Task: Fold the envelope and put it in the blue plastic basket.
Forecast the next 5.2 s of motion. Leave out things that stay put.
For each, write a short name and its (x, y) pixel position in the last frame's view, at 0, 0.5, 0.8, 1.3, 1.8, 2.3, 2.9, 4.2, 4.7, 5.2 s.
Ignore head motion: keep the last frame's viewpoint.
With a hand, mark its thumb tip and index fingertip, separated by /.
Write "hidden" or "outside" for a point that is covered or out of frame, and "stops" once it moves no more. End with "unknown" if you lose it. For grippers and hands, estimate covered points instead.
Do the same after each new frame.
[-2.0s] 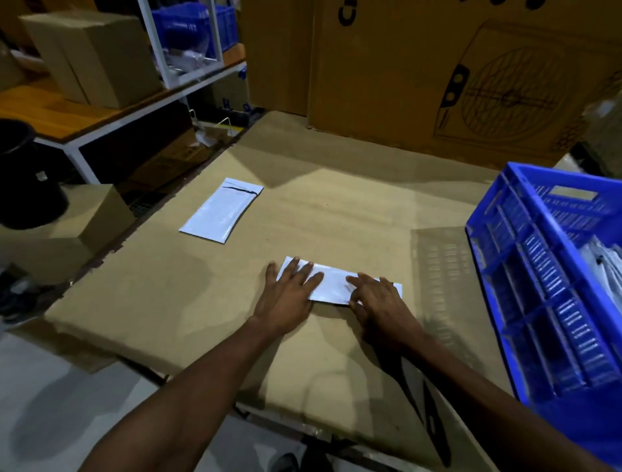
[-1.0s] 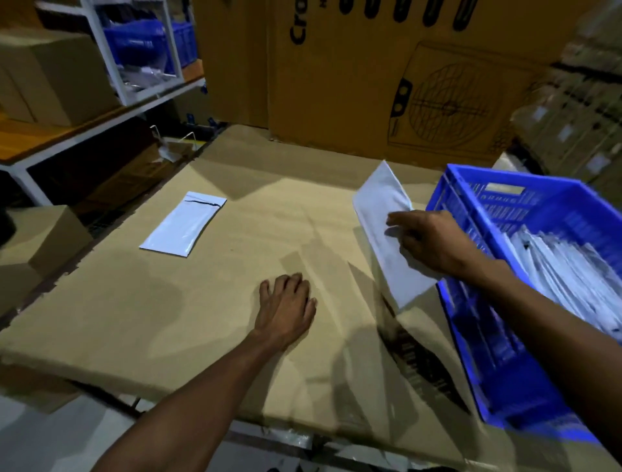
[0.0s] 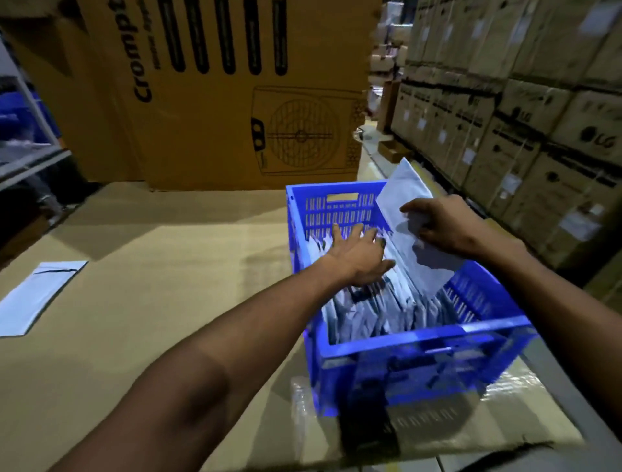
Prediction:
white envelope: (418, 229) (452, 237) (443, 243) (422, 257) (419, 255) (420, 249) (419, 241) hidden hidden hidden
white envelope with black stripe: (34, 295) (34, 295) (34, 295) (34, 295) (34, 295) (34, 295) (34, 295) (34, 295) (138, 297) (155, 325)
left hand: (391, 259)/(377, 239) (441, 290)/(432, 263) (437, 286)/(421, 280) (421, 292)/(411, 275) (418, 283)/(409, 262) (402, 280)/(385, 254) (350, 240)/(341, 209) (67, 323)/(38, 317) (100, 344)/(100, 318) (133, 327)/(135, 321)
right hand: (425, 231)/(405, 210) (453, 245)/(435, 225) (443, 250)/(435, 242) (420, 270)/(416, 262) (418, 276)/(413, 267) (398, 267)/(397, 259) (348, 232)/(345, 213) (117, 338)/(129, 312) (133, 331)/(146, 303) (153, 321)/(165, 310)

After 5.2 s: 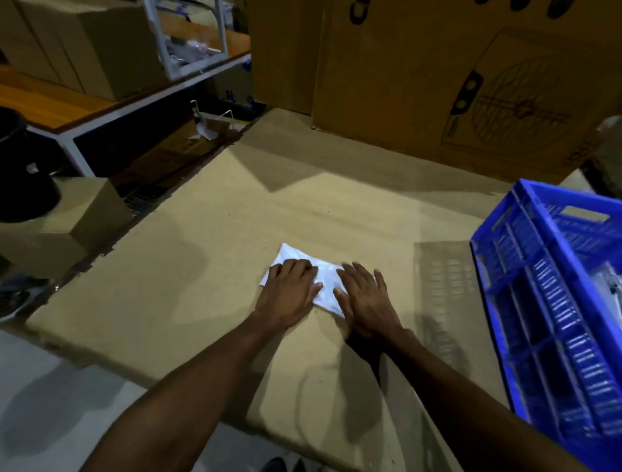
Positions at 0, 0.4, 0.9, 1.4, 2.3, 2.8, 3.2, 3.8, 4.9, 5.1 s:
white envelope with black stripe: (316, 279) (341, 319) (342, 326) (339, 324) (337, 336) (344, 335) (344, 351) (337, 342) (368, 305) (376, 310)
left hand: (317, 284)/(312, 274) (327, 322)/(326, 299) (323, 322)/(325, 305) (323, 323)/(318, 292) (302, 317)/(287, 283) (331, 324)/(326, 292) (306, 322)/(300, 285) (309, 315)/(305, 281) (300, 313)/(284, 270) (301, 313)/(288, 278)
right hand: (341, 287)/(344, 276) (336, 331)/(340, 299) (336, 319)/(332, 295) (346, 328)/(355, 297) (362, 326)/(367, 297) (359, 335)/(364, 304) (313, 332)/(319, 296) (338, 346)/(339, 332) (400, 312)/(363, 302) (386, 285)/(371, 274)

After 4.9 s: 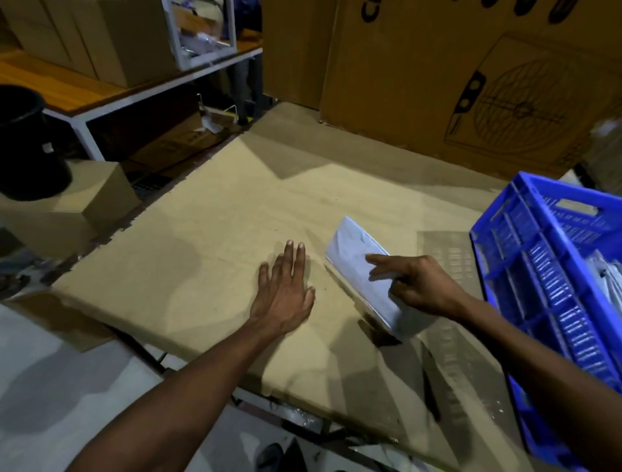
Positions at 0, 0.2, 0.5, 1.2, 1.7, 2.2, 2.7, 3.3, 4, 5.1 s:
white envelope with black stripe: (379, 277) (386, 283) (352, 292) (345, 298) (345, 295) (347, 287) (346, 282) (366, 265) outside outside
left hand: (310, 290)/(296, 249) (312, 290)/(299, 259) (319, 287)/(312, 264) (319, 293)/(316, 266) (323, 293)/(320, 266) (335, 306)/(331, 272) (318, 295)/(323, 280) (329, 295)/(323, 249) (500, 263)/(496, 240) outside
right hand: (406, 288)/(373, 278) (393, 266)/(378, 255) (328, 298)/(327, 282) (358, 309)/(376, 282) (341, 322)/(352, 285) (357, 318)/(359, 299) (363, 310)/(358, 293) (387, 297)/(383, 291) outside outside

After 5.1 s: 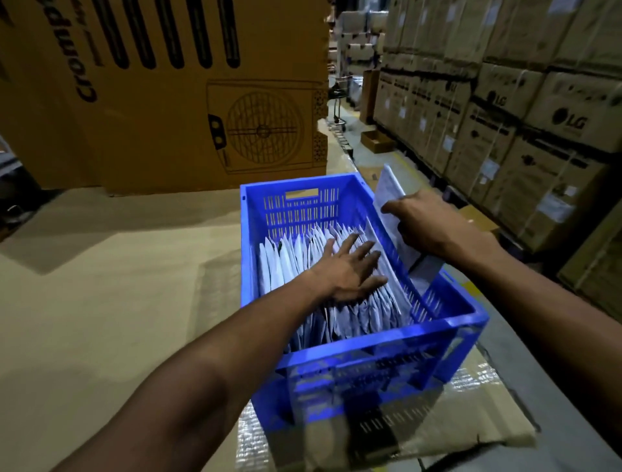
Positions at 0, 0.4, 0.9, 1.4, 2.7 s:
white envelope with black stripe: (404, 229) (397, 238) (384, 247) (378, 252) hidden
left hand: (384, 276)/(375, 248) (390, 277)/(380, 270) (382, 282)/(375, 269) (377, 282)/(374, 267) (336, 258)/(319, 233)
right hand: (405, 218)/(381, 199) (398, 239)/(383, 229) (387, 260)/(377, 247) (376, 264)/(369, 256) (340, 251)/(338, 233)

